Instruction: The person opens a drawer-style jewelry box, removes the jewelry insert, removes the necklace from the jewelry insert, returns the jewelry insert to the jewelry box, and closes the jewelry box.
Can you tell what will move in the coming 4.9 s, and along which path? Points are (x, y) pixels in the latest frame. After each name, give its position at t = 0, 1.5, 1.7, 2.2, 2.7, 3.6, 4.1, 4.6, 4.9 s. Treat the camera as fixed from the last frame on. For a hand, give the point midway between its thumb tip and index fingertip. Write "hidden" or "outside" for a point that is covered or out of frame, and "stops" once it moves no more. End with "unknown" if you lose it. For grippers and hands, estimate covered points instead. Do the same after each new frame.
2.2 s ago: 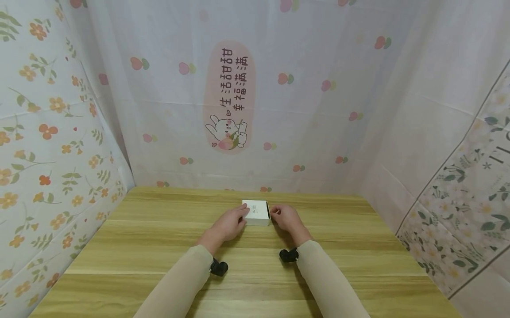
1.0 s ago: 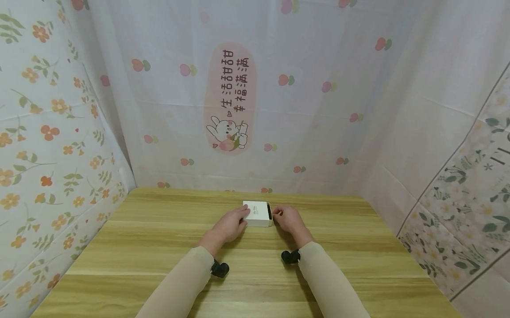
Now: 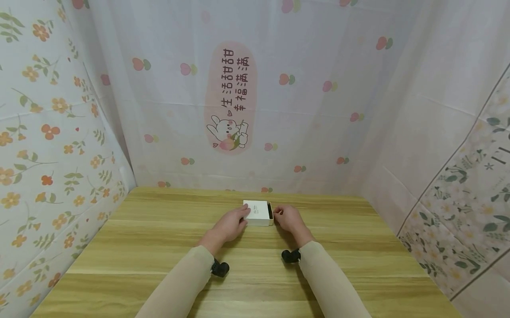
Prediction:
right hand: (277, 216) (280, 215) (280, 216) (282, 216) (283, 215) (285, 215) (287, 216) stops

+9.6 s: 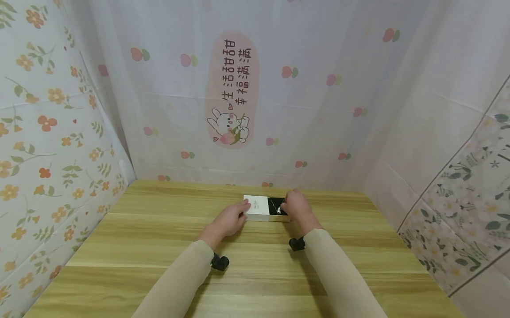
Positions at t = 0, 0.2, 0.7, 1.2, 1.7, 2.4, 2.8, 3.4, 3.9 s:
black square jewelry insert: (278, 206) (278, 206) (279, 205) (279, 205) (281, 203) (280, 191) (277, 185) (268, 181) (262, 181)
silver pendant necklace: (278, 209) (279, 208) (279, 207) (278, 206) (281, 204) (280, 193) (278, 189) (269, 185) (263, 187)
right hand: (289, 208) (290, 207) (289, 198) (288, 202) (292, 200) (293, 188) (291, 183) (282, 178) (276, 180)

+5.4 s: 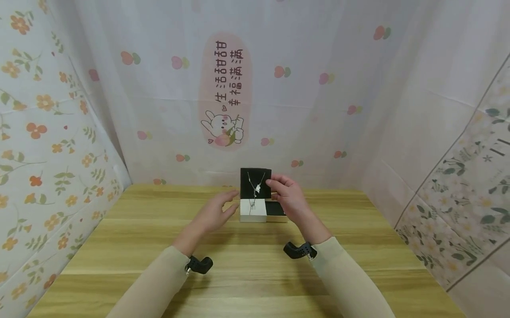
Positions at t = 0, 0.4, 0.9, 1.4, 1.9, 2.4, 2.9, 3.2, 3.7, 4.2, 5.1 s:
silver pendant necklace: (257, 189) (257, 188) (256, 188) (256, 187) (256, 187) (257, 189) (258, 187) (259, 187) (260, 178) (255, 169) (250, 157)
left hand: (240, 199) (232, 184) (241, 177) (257, 188) (258, 194) (258, 193) (259, 193) (259, 192) (259, 180) (255, 169) (248, 154)

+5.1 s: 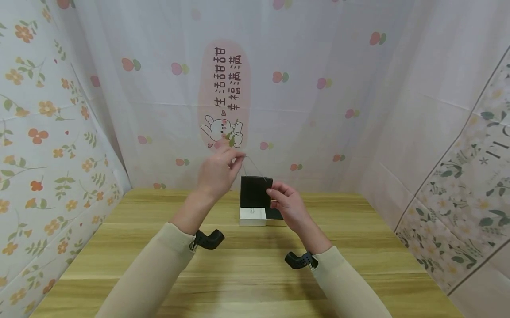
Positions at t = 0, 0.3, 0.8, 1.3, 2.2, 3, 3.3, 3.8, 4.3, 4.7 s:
silver pendant necklace: (249, 161) (243, 157) (235, 153) (231, 152) (225, 150) (219, 152) (212, 156) (204, 167) (193, 192) (203, 197)
left hand: (247, 157) (241, 151) (229, 145) (221, 141) (214, 136) (208, 138) (207, 144) (203, 157) (200, 173) (195, 186)

